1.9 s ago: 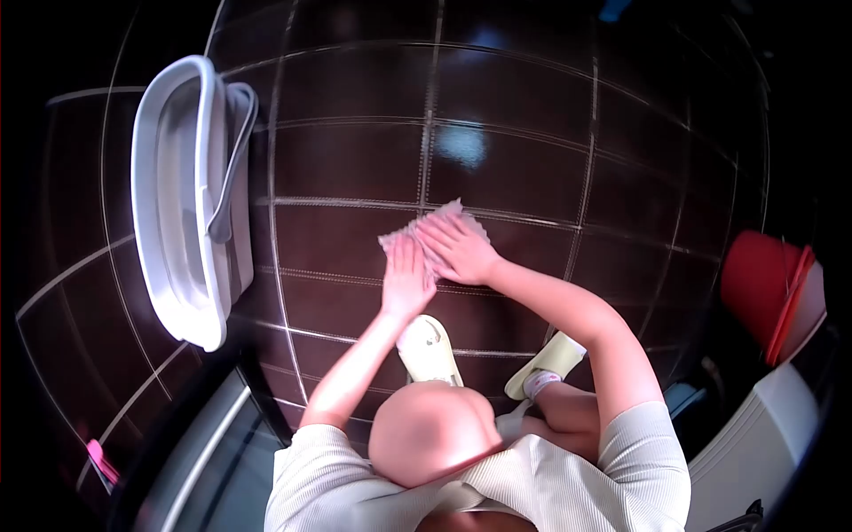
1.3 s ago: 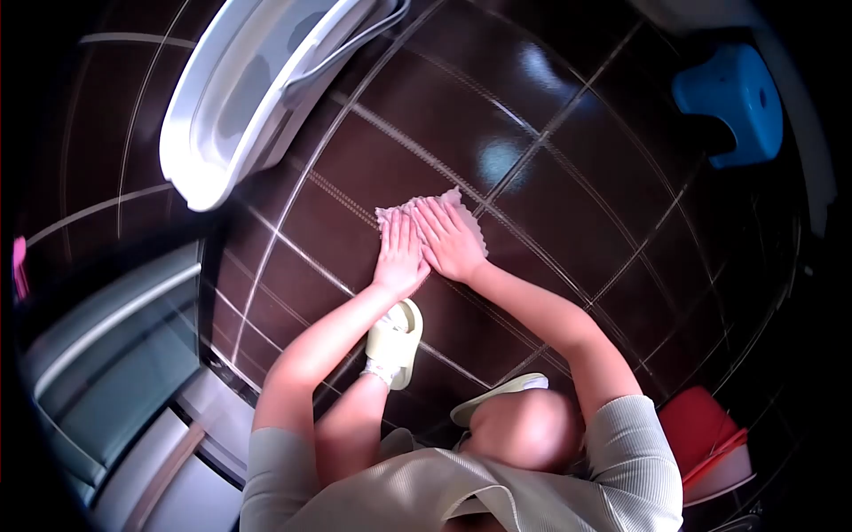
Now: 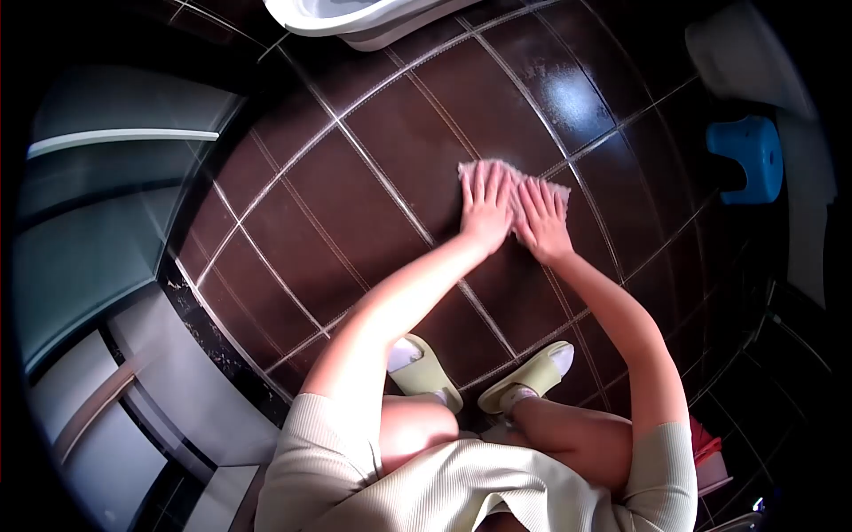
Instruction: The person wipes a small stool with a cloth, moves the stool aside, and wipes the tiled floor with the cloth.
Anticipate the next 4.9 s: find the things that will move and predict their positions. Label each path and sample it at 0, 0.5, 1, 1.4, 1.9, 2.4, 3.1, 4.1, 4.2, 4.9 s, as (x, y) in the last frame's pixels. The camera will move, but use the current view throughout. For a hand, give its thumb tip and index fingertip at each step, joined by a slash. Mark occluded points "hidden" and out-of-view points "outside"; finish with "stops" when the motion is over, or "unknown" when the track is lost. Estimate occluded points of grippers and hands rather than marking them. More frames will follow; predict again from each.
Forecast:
pink cleaning cloth: (513, 196) (418, 209) (426, 143) (368, 213) (445, 94) (322, 157) (316, 229) (287, 165) (274, 172) (287, 272)
left hand: (511, 211)/(504, 173) (418, 227)/(399, 192) (425, 158)/(407, 128) (369, 224)/(345, 197) (439, 97)/(436, 66) (322, 169)/(299, 144) (319, 244)/(295, 227) (289, 172)/(268, 151) (276, 179)/(254, 163) (294, 276)/(267, 263)
right hand: (518, 221)/(523, 187) (419, 237)/(415, 203) (429, 166)/(432, 134) (372, 233)/(365, 202) (439, 115)/(453, 88) (326, 177)/(315, 148) (320, 244)/(305, 221) (294, 183)/(285, 155) (280, 187)/(270, 160) (304, 284)/(285, 266)

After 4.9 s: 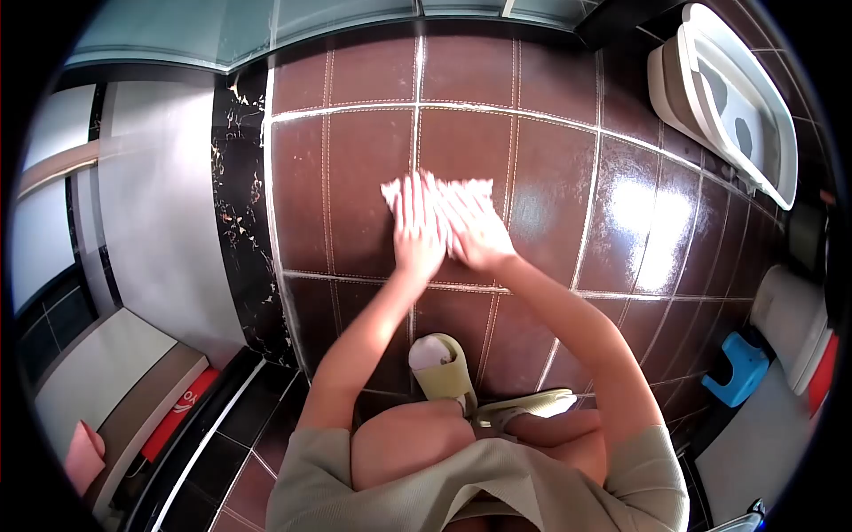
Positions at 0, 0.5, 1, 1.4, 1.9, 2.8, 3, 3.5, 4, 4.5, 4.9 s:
pink cleaning cloth: (438, 206) (482, 89) (368, 134) (436, 254) (449, 262) (441, 195) (438, 173) (351, 78) (306, 180) (352, 269) (329, 229)
left hand: (442, 216)/(424, 179) (473, 96)/(478, 61) (368, 144)/(345, 117) (435, 269)/(412, 237) (449, 272)/(426, 242) (440, 212)/(428, 177) (435, 187)/(422, 148) (348, 85)/(330, 61) (305, 196)/(279, 182) (360, 286)/(326, 274) (340, 242)/(305, 233)
right hand: (447, 233)/(439, 197) (471, 116)/(488, 85) (373, 152)/(366, 116) (440, 277)/(428, 248) (455, 283)/(443, 253) (450, 223)/(442, 180) (445, 201)/(443, 161) (356, 98)/(356, 63) (313, 202)/(295, 178) (367, 288)/(336, 269) (345, 248)/(317, 230)

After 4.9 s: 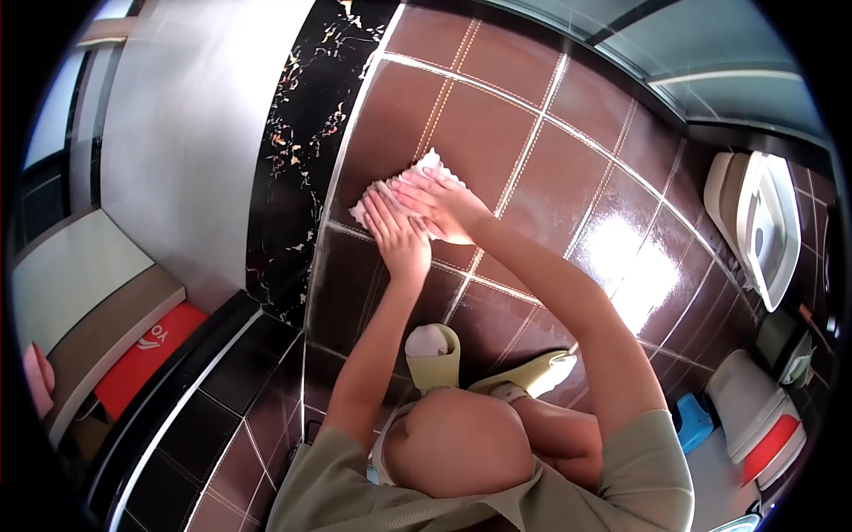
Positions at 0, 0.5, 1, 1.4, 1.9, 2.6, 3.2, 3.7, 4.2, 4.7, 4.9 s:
pink cleaning cloth: (409, 196) (540, 286) (575, 274) (580, 312) (567, 349) (593, 360) (604, 374) (560, 402) (560, 422) (558, 430) (581, 433)
left hand: (416, 213)/(381, 191) (532, 314)/(526, 283) (554, 301)/(563, 273) (555, 330)/(574, 306) (535, 360)/(558, 344) (564, 365)/(589, 352) (586, 371)/(612, 370) (536, 394)/(559, 395) (547, 420)/(570, 416) (548, 426)/(566, 429) (571, 428)/(587, 430)
right hand: (418, 221)/(396, 192) (538, 306)/(534, 274) (568, 296)/(585, 266) (572, 327)/(593, 306) (559, 364)/(579, 344) (586, 371)/(607, 360) (596, 375)/(615, 375) (551, 411)/(571, 406) (549, 425)/(568, 426) (550, 429)/(561, 434) (576, 432)/(586, 439)

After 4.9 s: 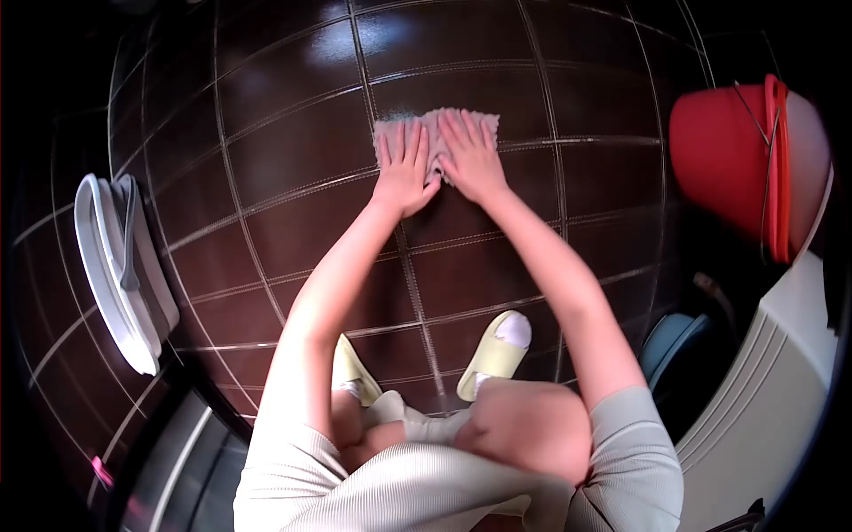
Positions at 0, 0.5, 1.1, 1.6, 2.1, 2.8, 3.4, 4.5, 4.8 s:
pink cleaning cloth: (437, 144) (486, 190) (451, 281) (450, 311) (574, 228) (565, 285) (507, 360) (541, 371) (594, 356)
left hand: (437, 178)/(425, 132) (464, 213)/(487, 185) (426, 288)/(455, 272) (425, 325)/(450, 301) (552, 231)/(577, 207) (545, 296)/(569, 275) (476, 373)/(501, 355) (515, 383)/(540, 368) (574, 364)/(598, 354)
right hand: (441, 156)/(443, 118) (485, 208)/(501, 176) (444, 300)/(466, 280) (434, 326)/(461, 307) (565, 231)/(591, 221) (555, 288)/(580, 276) (498, 370)/(523, 357) (537, 376)/(557, 370) (593, 356)/(610, 353)

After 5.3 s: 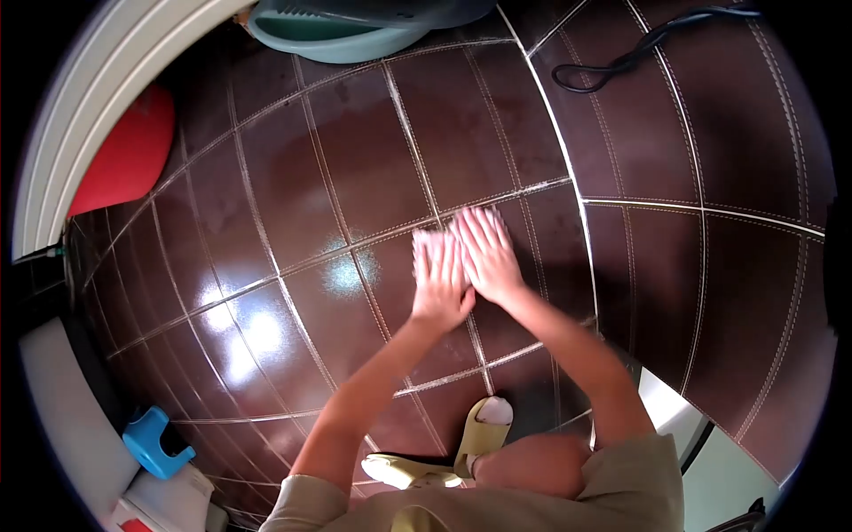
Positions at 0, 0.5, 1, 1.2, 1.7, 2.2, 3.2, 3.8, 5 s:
pink cleaning cloth: (459, 245) (445, 172) (499, 234) (496, 204) (538, 221) (534, 306) (336, 362) (397, 398) (456, 313)
left hand: (472, 291)/(458, 248) (455, 206)/(439, 168) (507, 275)/(498, 237) (507, 244)/(493, 204) (541, 253)/(540, 216) (525, 338)/(537, 302) (357, 383)/(326, 364) (410, 427)/(396, 403) (458, 334)/(449, 307)
right hand: (464, 251)/(461, 218) (448, 173)/(446, 142) (506, 243)/(508, 208) (500, 210)/(495, 179) (545, 220)/(551, 192) (540, 309)/(553, 284) (346, 373)/(322, 353) (409, 413)/(380, 394) (457, 316)/(462, 288)

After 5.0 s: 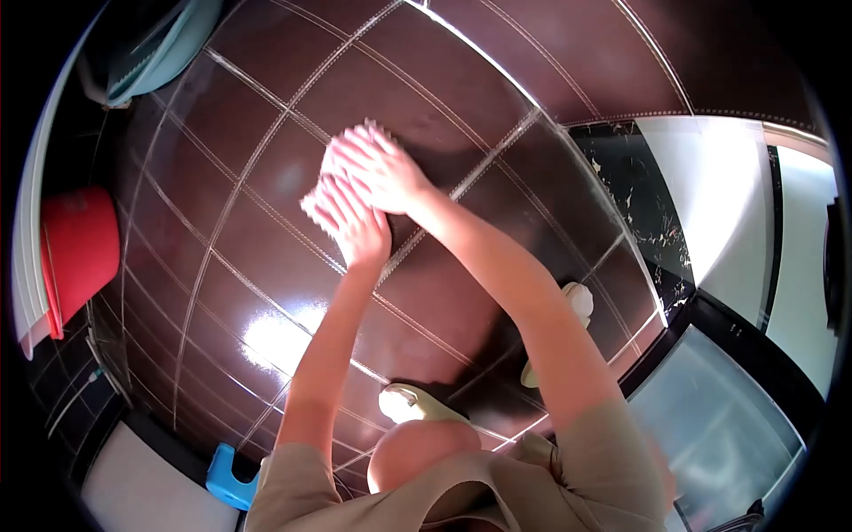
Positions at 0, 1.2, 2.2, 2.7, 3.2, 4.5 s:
pink cleaning cloth: (351, 180) (490, 136) (385, 257) (472, 322) (554, 206) (581, 307)
left hand: (375, 203)/(342, 178) (496, 172)/(483, 133) (393, 286)/(377, 254) (482, 361)/(468, 328) (549, 249)/(549, 205) (562, 323)/(585, 303)
right hand: (350, 180)/(336, 151) (496, 139)/(493, 110) (390, 270)/(385, 238) (488, 340)/(466, 315) (556, 219)/(562, 186) (577, 313)/(598, 299)

